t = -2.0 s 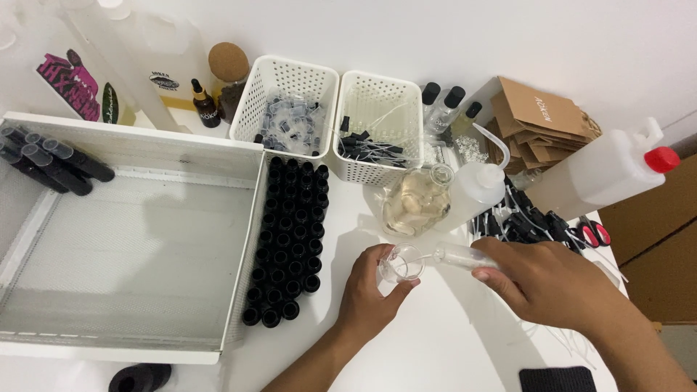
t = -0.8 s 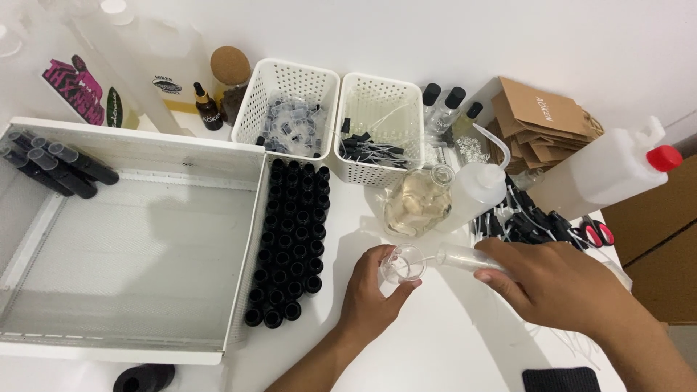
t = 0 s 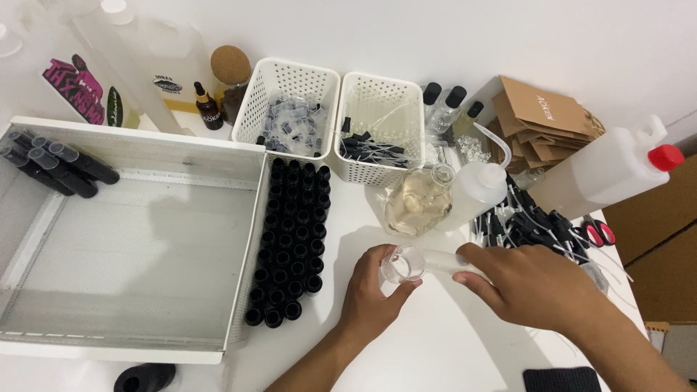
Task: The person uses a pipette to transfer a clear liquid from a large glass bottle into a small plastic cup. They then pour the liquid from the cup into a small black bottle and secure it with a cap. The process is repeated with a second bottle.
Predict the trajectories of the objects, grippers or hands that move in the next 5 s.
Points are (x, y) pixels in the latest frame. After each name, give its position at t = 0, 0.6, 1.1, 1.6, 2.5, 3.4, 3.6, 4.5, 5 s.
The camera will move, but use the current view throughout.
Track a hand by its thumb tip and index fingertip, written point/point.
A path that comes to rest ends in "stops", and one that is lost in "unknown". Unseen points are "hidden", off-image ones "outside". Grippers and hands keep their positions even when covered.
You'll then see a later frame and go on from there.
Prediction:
clear plastic graduated cylinder: (462, 265) (479, 255) (440, 239) (430, 242) stops
small clear beaker cup: (401, 268) (396, 265) (393, 263) (397, 268) (442, 317) (446, 317) (444, 317) (441, 318) (469, 318)
small black bottle: (292, 310) (292, 310) (292, 310) (292, 310) (292, 310) (292, 310) (293, 312) (365, 345) (390, 299)
left hand: (415, 283)/(394, 252) (411, 278)/(391, 245) (411, 278)/(388, 245) (413, 283)/(390, 250) (446, 334)/(438, 289) (308, 318)/(298, 311) (311, 320)/(303, 317) (378, 360)/(371, 330) (406, 309)/(411, 280)
right hand: (461, 279)/(468, 265) (471, 270)/(471, 244) (437, 248)/(443, 228) (524, 272)/(524, 261) (430, 335)/(447, 298) (436, 330)/(455, 296) (430, 333)/(452, 296) (430, 333)/(446, 297) (450, 333)/(466, 299)

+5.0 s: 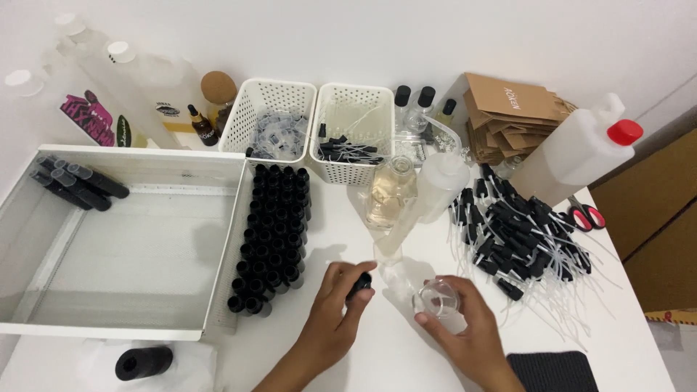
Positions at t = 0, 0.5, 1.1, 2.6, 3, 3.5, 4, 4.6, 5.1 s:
small clear beaker cup: (438, 302) (425, 279) (421, 273) (400, 263) stops
small black bottle: (359, 285) (342, 265) (356, 263) (375, 277) stops
left hand: (367, 290)/(375, 265) (341, 275)/(351, 255) (357, 275)/(351, 247) (369, 286)/(370, 264) stops
right hand: (419, 316)/(436, 284) (410, 299)/(424, 260) (407, 293)/(423, 245) (409, 270)/(400, 247) (409, 270)/(398, 247) (408, 270)/(397, 247) (405, 270)/(394, 247) stops

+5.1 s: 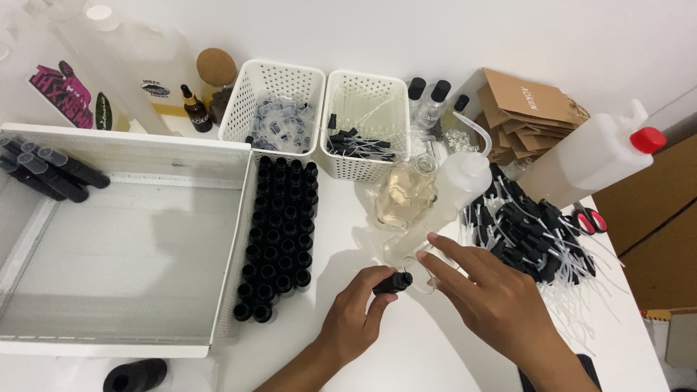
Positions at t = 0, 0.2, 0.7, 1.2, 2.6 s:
right hand: (435, 277)/(422, 255) (434, 277)/(421, 256) (436, 274)/(417, 256) (474, 271)/(417, 255) (436, 286)/(394, 275)

